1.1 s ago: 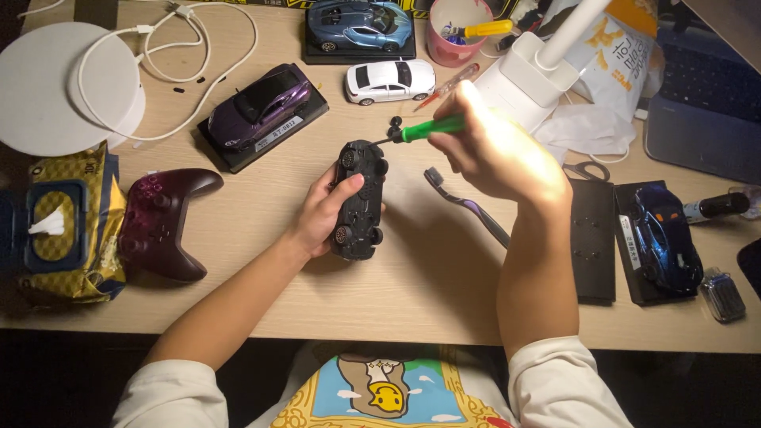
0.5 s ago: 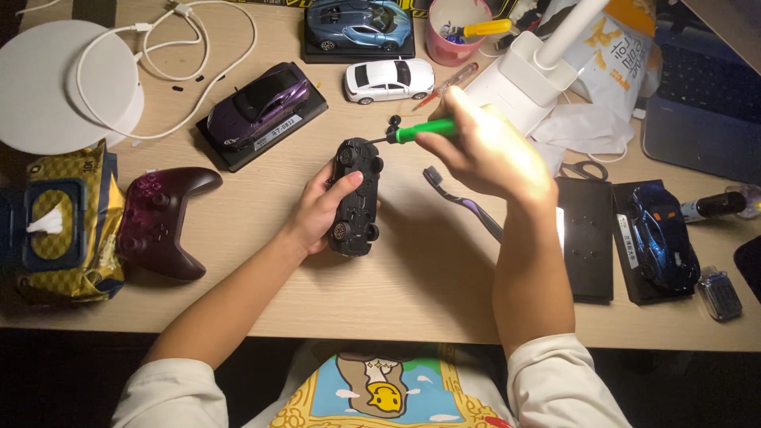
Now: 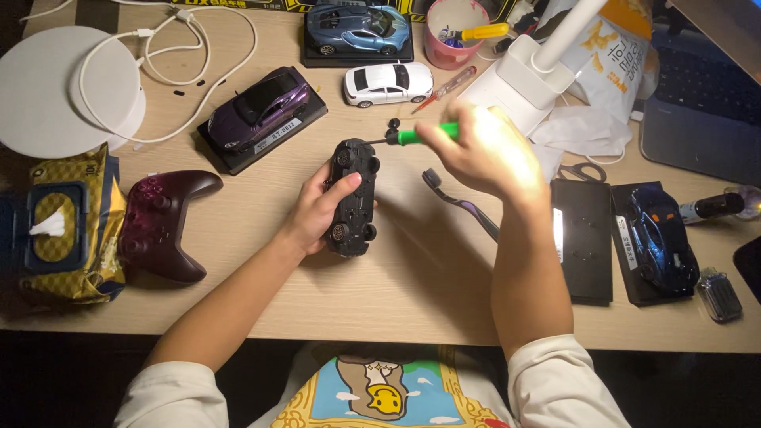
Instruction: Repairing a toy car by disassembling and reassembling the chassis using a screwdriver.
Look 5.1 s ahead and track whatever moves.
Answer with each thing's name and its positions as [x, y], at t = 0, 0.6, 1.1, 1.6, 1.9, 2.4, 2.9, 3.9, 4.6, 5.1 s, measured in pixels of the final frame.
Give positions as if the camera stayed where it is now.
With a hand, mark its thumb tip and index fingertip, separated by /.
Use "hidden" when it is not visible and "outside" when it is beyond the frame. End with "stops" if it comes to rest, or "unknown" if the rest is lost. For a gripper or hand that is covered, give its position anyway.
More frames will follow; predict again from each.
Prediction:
black toy car: [353, 197] [348, 195] [347, 175] [335, 177] [334, 174] [321, 199] [326, 210] [332, 204] [335, 211] [335, 210]
green-handled screwdriver: [422, 134] [419, 133] [447, 108] [415, 156] [389, 222] [375, 234] [388, 218] [467, 180] [427, 183] [426, 183]
left hand: [364, 174]/[363, 165] [360, 168]/[362, 154] [339, 162]/[342, 137] [333, 161]/[347, 153] [324, 157]/[338, 154] [299, 187]/[363, 154] [308, 189]/[371, 178] [307, 179]/[388, 182] [312, 184]/[389, 187] [313, 183]/[388, 188]
right hand: [422, 131]/[445, 134] [418, 125]/[449, 153] [447, 117]/[460, 117] [398, 156]/[396, 140] [335, 251]/[346, 192] [315, 271]/[340, 211] [331, 275]/[358, 208] [471, 186]/[463, 172] [429, 187]/[428, 175] [428, 187]/[427, 177]

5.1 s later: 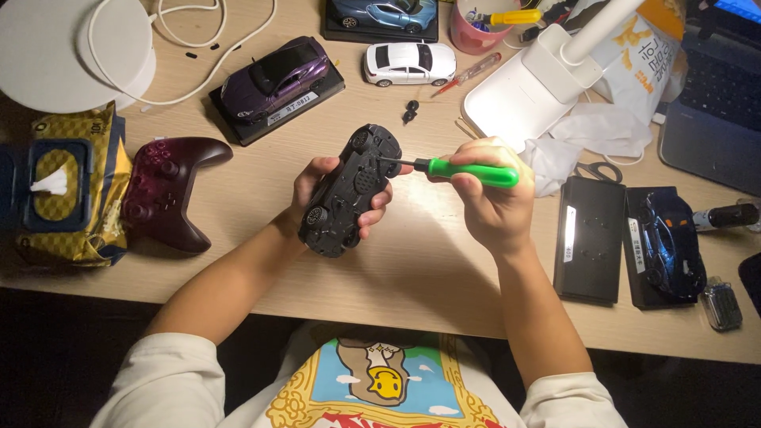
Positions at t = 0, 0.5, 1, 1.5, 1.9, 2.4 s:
black toy car: [350, 190] [355, 195] [368, 147] [384, 135] [392, 145] [398, 153]
green-handled screwdriver: [451, 169] [461, 172] [435, 202] [454, 190] [475, 172] [479, 183]
left hand: [330, 161]/[405, 171] [333, 163]/[395, 190] [344, 133]/[364, 136] [325, 126]/[352, 116] [347, 142]/[344, 137] [334, 126]/[355, 139]
right hand: [454, 173]/[451, 163] [465, 170]/[458, 167] [385, 215]/[412, 173] [404, 177]/[428, 134] [438, 153]/[434, 136] [451, 149]/[450, 191]

